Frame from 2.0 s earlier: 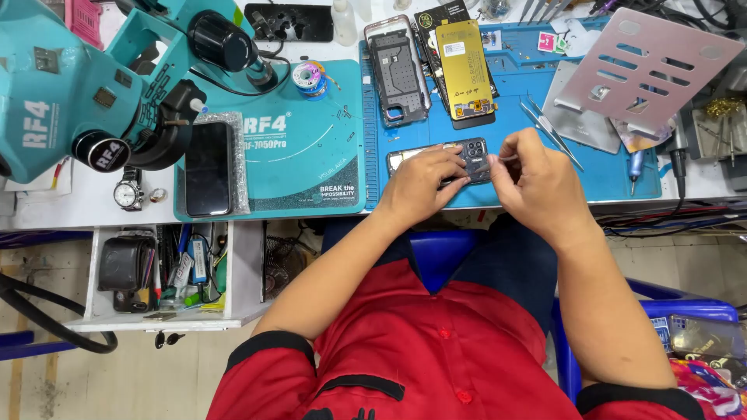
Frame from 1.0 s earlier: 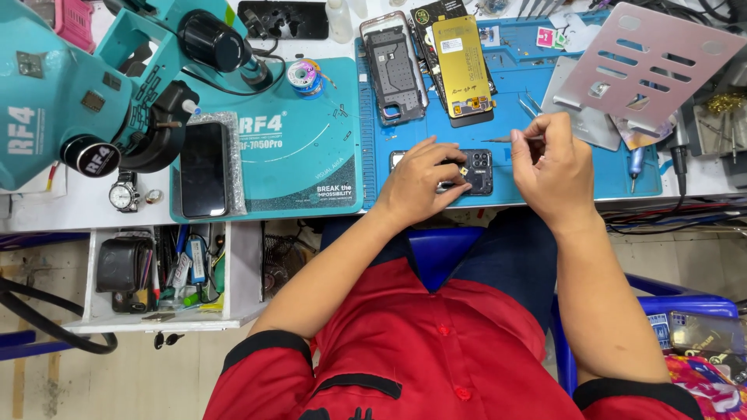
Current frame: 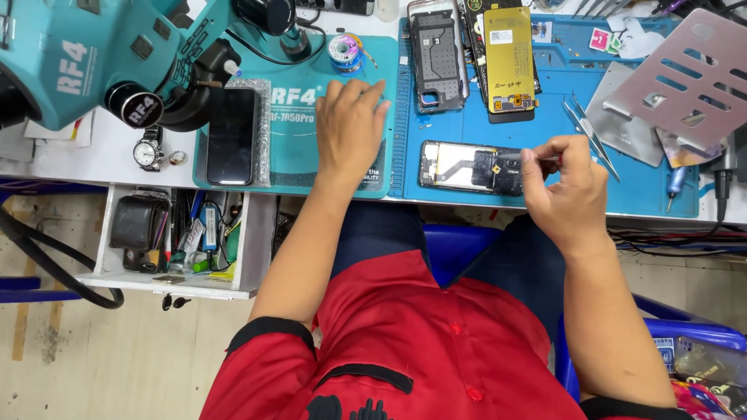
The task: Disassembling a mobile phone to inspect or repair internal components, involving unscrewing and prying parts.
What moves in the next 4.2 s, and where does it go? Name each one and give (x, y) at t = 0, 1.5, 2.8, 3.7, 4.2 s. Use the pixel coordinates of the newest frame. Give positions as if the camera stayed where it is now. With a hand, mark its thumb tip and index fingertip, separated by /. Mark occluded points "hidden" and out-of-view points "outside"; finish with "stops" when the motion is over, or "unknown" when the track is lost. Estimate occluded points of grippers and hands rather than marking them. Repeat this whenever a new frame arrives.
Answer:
opened smartphone with exposed internals: (473, 168) (469, 172) (463, 168) (470, 171) (490, 170)
dark fine-tipped metal tweezers: (539, 161) hidden (465, 161) hidden hidden
left hand: (386, 106)/(383, 84) (428, 186)/(426, 174) (410, 152)/(410, 150) (422, 190)/(425, 156) (445, 195)/(441, 158)
right hand: (527, 154)/(545, 154) (445, 180)/(442, 164) (453, 156)/(461, 158) (418, 166)/(438, 164) (449, 165)/(460, 170)

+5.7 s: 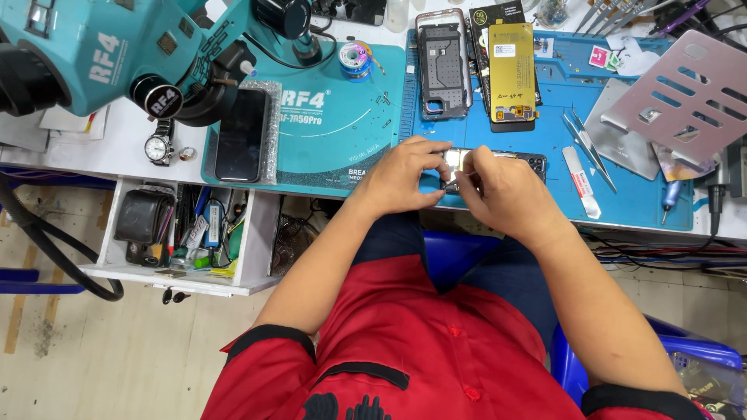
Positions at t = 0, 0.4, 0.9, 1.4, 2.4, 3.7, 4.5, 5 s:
dark fine-tipped metal tweezers: (469, 174) (476, 173) (473, 168) (468, 165) (459, 159) (468, 156) (487, 157) (492, 151)
left hand: (440, 194)/(442, 181) (441, 189)/(444, 179) (443, 192)/(446, 158) (440, 191)/(439, 163) (442, 186)/(442, 166) (442, 175)/(439, 171) (441, 163)/(436, 168) (401, 128)/(398, 126)
right hand: (464, 176)/(469, 173) (468, 173)/(475, 170) (468, 162)/(474, 161) (448, 160)/(452, 164) (449, 162)/(460, 150) (465, 159)/(469, 151) (483, 154)/(488, 150) (489, 150)/(496, 146)

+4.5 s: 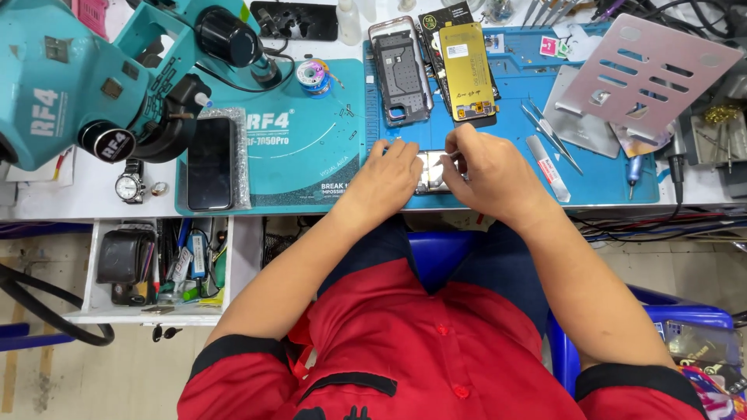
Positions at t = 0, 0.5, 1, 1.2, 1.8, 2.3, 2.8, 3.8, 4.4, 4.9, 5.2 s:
dark fine-tipped metal tweezers: (451, 157) (455, 151) (447, 141) (444, 145) (428, 142) (431, 140) (429, 140) hidden hidden (428, 140) (431, 138)
left hand: (410, 168)/(407, 173) (367, 138)/(364, 137) (345, 133)/(355, 129) (379, 142)/(386, 139) (423, 178)/(413, 154) (423, 179)/(412, 152) (424, 179)/(413, 153) (419, 180)/(407, 160) (421, 180)/(414, 155) (422, 168)/(415, 152) (419, 164)/(415, 152)
right hand: (447, 155)/(450, 151) (453, 150)/(458, 145) (442, 144)/(446, 136) (440, 146)/(444, 137) (430, 138)/(434, 129) (434, 142)/(437, 130) (430, 142)/(434, 136) (408, 142)/(418, 128) (423, 137)/(424, 129) (432, 138)/(431, 125) (437, 135)/(436, 124)

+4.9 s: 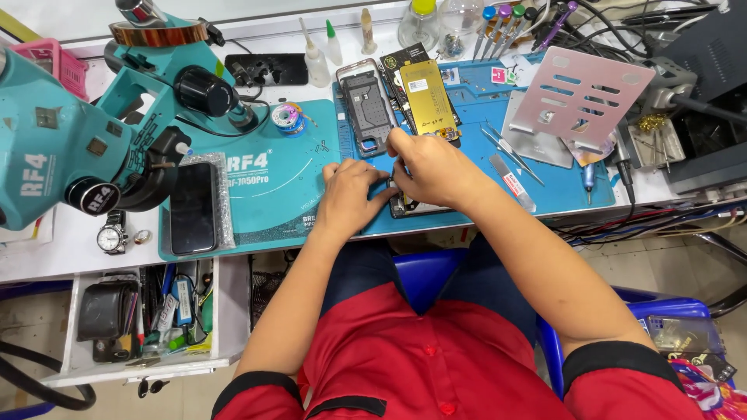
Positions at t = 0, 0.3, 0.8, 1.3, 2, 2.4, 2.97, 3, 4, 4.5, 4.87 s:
dark fine-tipped metal tweezers: (396, 167) (398, 165) (407, 165) (403, 167) (398, 169) (403, 165) (404, 168) (403, 169) (403, 170) (414, 161) (442, 160)
left hand: (395, 193)/(387, 179) (392, 190)/(387, 178) (393, 192)/(387, 179) (394, 193)/(387, 180) (391, 187)/(389, 184) (394, 186)/(388, 187) (394, 190)/(388, 182) (394, 190)/(388, 182) (393, 187)/(391, 180) (397, 180)/(396, 177) (351, 165)/(350, 165)
right hand: (400, 164)/(396, 154) (404, 162)/(401, 152) (409, 164)/(410, 154) (393, 161)/(402, 156) (401, 157)/(402, 153) (405, 164)/(403, 155) (402, 163)/(406, 152) (401, 165)/(405, 153) (402, 160)/(410, 150) (414, 154)/(420, 149) (445, 149)/(456, 151)

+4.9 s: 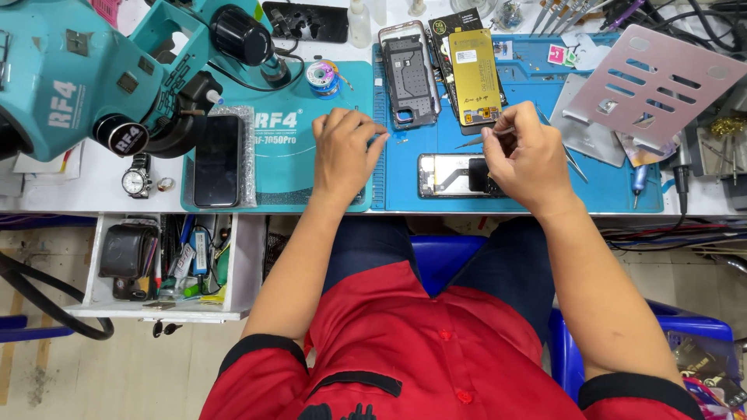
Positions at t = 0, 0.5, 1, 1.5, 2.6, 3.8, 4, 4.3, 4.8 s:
dark fine-tipped metal tweezers: (484, 140) (483, 143) (463, 160) (445, 167) hidden (452, 157) (453, 155) (456, 149) (460, 146)
left hand: (384, 135)/(383, 134) (354, 132)/(354, 129) (420, 174)/(420, 168) (422, 180)/(421, 177) (424, 169)/(426, 169) (441, 185)/(432, 172) (435, 179)/(432, 172) (426, 165)/(421, 164) (342, 130)/(342, 130)
right hand: (489, 129)/(501, 132) (488, 133)/(498, 136) (457, 157)/(465, 155) (447, 162)/(452, 163) (436, 171)/(441, 154) (450, 154)/(455, 147) (452, 152)/(456, 146) (458, 141)/(465, 140) (455, 142)/(460, 139)

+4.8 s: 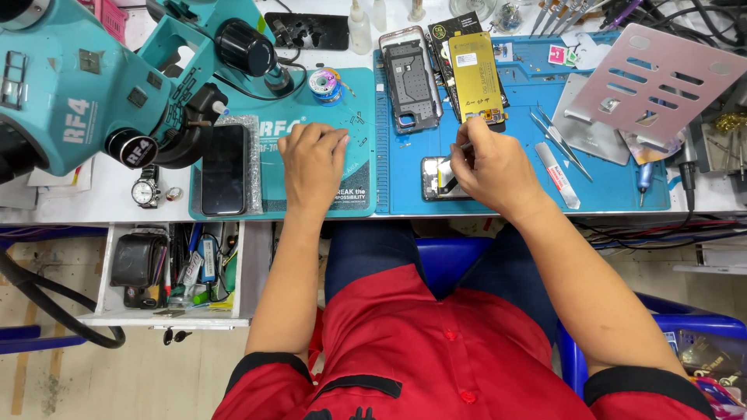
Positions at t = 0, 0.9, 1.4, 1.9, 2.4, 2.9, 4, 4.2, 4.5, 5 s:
dark fine-tipped metal tweezers: (462, 149) (450, 151) (443, 152) (452, 148) (451, 154) (439, 159) (432, 156) (438, 157) (443, 155) (469, 143)
left hand: (345, 137)/(345, 137) (411, 162)/(414, 158) (426, 170)/(427, 169) (429, 173)/(429, 165) (354, 139)/(353, 140) (398, 166)/(398, 156) (423, 182)/(423, 167) (425, 182)/(422, 168) (425, 183)/(424, 166) (373, 146)/(376, 147)
right hand: (457, 146)/(461, 143) (444, 150)/(452, 145) (445, 151)/(449, 143) (450, 150)/(455, 138) (444, 154)/(449, 148) (435, 158)/(440, 152) (433, 156)/(436, 150) (427, 159)/(437, 147) (439, 154)/(442, 146) (471, 136)/(481, 134)

